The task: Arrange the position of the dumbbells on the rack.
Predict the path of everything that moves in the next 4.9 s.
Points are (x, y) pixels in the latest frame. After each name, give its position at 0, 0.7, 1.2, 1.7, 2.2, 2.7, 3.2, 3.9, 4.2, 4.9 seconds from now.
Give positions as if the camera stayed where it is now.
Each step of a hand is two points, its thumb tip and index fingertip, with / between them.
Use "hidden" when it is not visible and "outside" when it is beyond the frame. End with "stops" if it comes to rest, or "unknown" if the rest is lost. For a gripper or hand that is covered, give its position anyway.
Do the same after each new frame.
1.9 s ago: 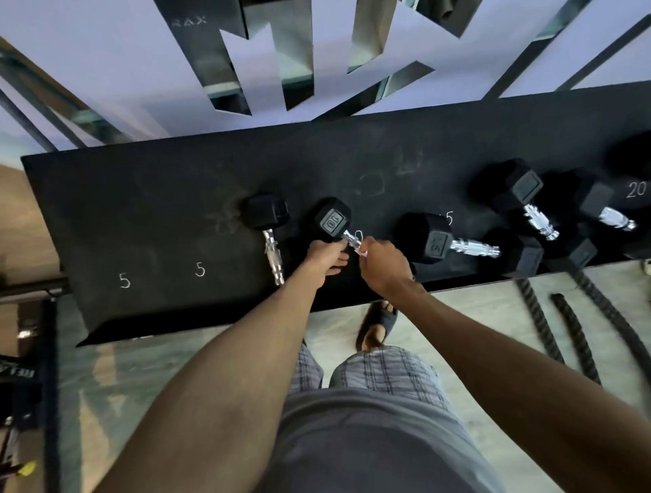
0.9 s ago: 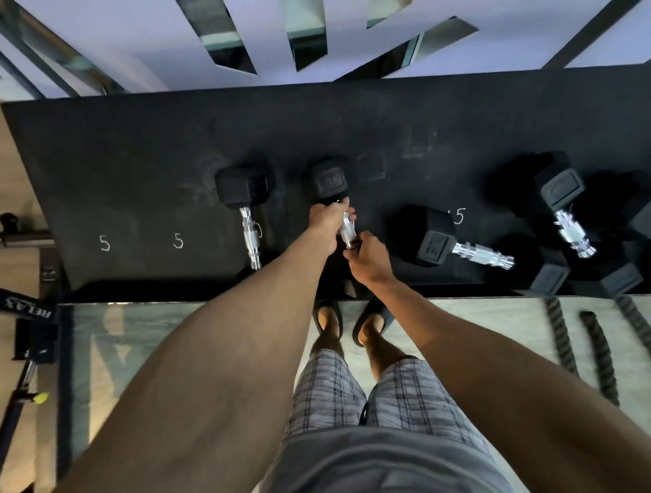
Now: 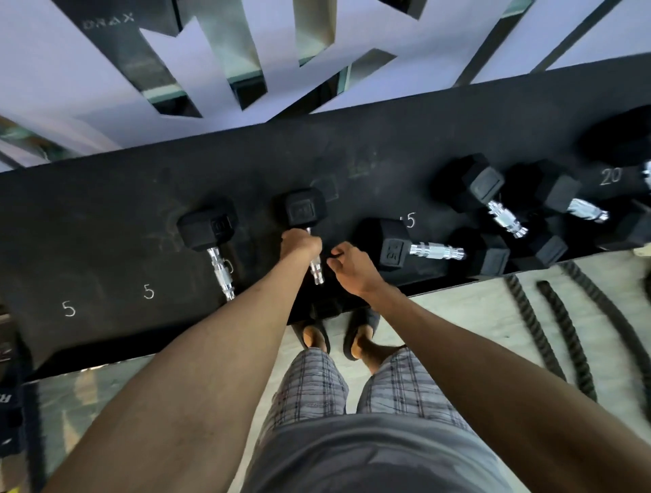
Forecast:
medium black hex dumbbell (15): (436, 251) (432, 250) (434, 251) (417, 228) (406, 225) stops
medium black hex dumbbell (15): (507, 219) (507, 219) (507, 219) (507, 219) (507, 219) (507, 219) (500, 213) (499, 219) (498, 216) (492, 214)
left hand: (318, 243)/(302, 244) (392, 271)/(394, 264) (417, 245)/(414, 242) (416, 198)/(382, 210) (416, 198)/(373, 199) (412, 208)/(380, 212) (454, 220)/(434, 226) (503, 190)/(507, 199) (503, 188)/(507, 198) (510, 185)/(487, 194)
right hand: (329, 259)/(332, 256) (446, 257)/(438, 241) (445, 259)/(436, 242) (418, 238)/(420, 233) (404, 236)/(409, 231) (416, 241)/(417, 241) (534, 223)/(523, 221) (519, 241)/(520, 222) (520, 235)/(521, 218) (537, 217)/(536, 222)

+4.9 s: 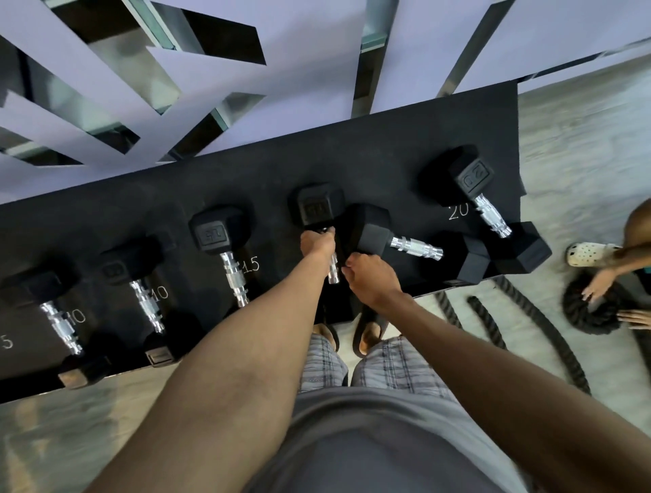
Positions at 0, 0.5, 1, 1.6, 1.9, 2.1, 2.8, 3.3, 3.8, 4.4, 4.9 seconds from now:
medium black hex dumbbell (15): (331, 256) (327, 255) (326, 255) (327, 255) (329, 255) (329, 256) (347, 250) stops
large black hex dumbbell (20): (416, 248) (414, 246) (414, 243) (417, 230) (411, 231) stops
left hand: (333, 231)/(322, 237) (325, 251)/(320, 246) (334, 248)/(324, 245) (338, 241)/(327, 240) (335, 235)/(332, 237) (337, 234)/(333, 237) (356, 238)/(334, 234) (324, 283)/(325, 285) (230, 295)/(235, 294) (235, 261)/(236, 260) (241, 257)/(241, 254)
right hand: (347, 265)/(355, 268) (397, 255)/(399, 239) (390, 248)/(399, 250) (392, 214)/(399, 226) (389, 213)/(395, 224) (388, 215)/(394, 223) (388, 223)/(396, 227) (371, 273)/(373, 274) (264, 295)/(268, 291) (234, 295)/(242, 285) (243, 290)/(253, 281)

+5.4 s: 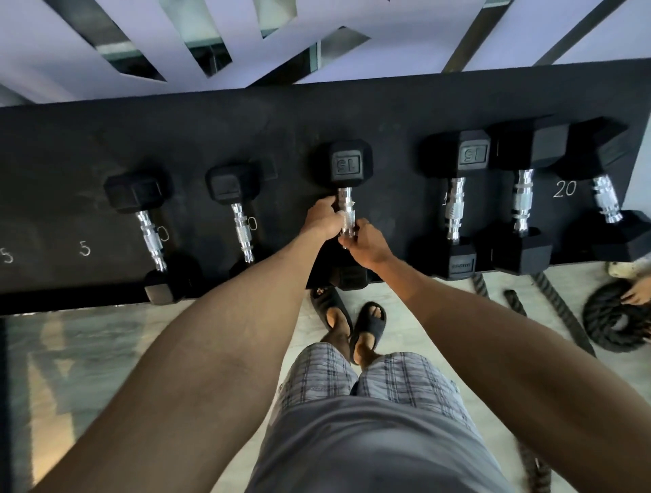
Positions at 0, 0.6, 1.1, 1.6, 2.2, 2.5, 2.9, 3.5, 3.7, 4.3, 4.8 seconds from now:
large black hex dumbbell (20): (606, 198) (606, 198) (606, 198) (606, 198) (606, 198) (606, 198) (606, 198) (611, 198) (601, 199) (582, 198) (603, 182)
left hand: (341, 213)/(334, 201) (230, 237)/(226, 233) (245, 213)/(248, 215) (245, 211)/(251, 215) (317, 256)/(310, 260) (451, 280)/(435, 289) (558, 255)/(543, 262) (621, 192)/(598, 199) (631, 177)/(600, 185) (614, 169)/(588, 179) (644, 155)/(603, 158)
right hand: (345, 238)/(354, 230) (258, 258)/(263, 245) (244, 243)/(254, 241) (246, 242)/(254, 240) (345, 273)/(349, 273) (479, 292)/(472, 294) (569, 281)/(566, 292) (644, 215)/(650, 202) (632, 210)/(632, 198) (603, 206)/(602, 200) (617, 189)/(614, 186)

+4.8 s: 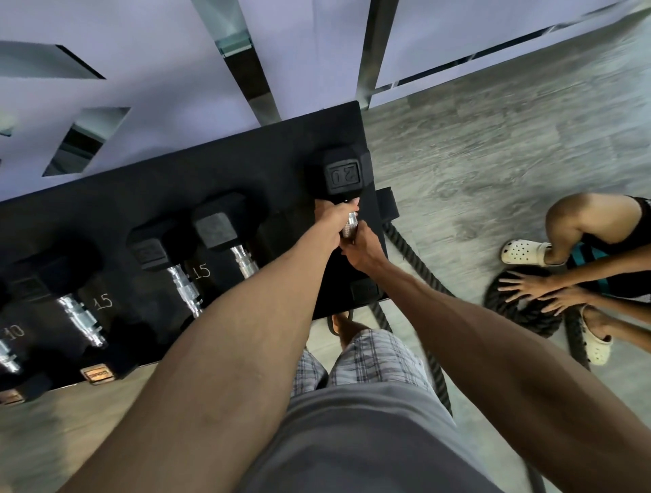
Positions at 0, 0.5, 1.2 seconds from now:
large black hex dumbbell (20): (351, 226) (350, 236) (349, 244)
left hand: (361, 202)/(343, 204) (335, 225)/(331, 225) (251, 245)/(246, 249)
right hand: (343, 240)/(353, 232) (353, 248)/(354, 241) (246, 285)/(260, 278)

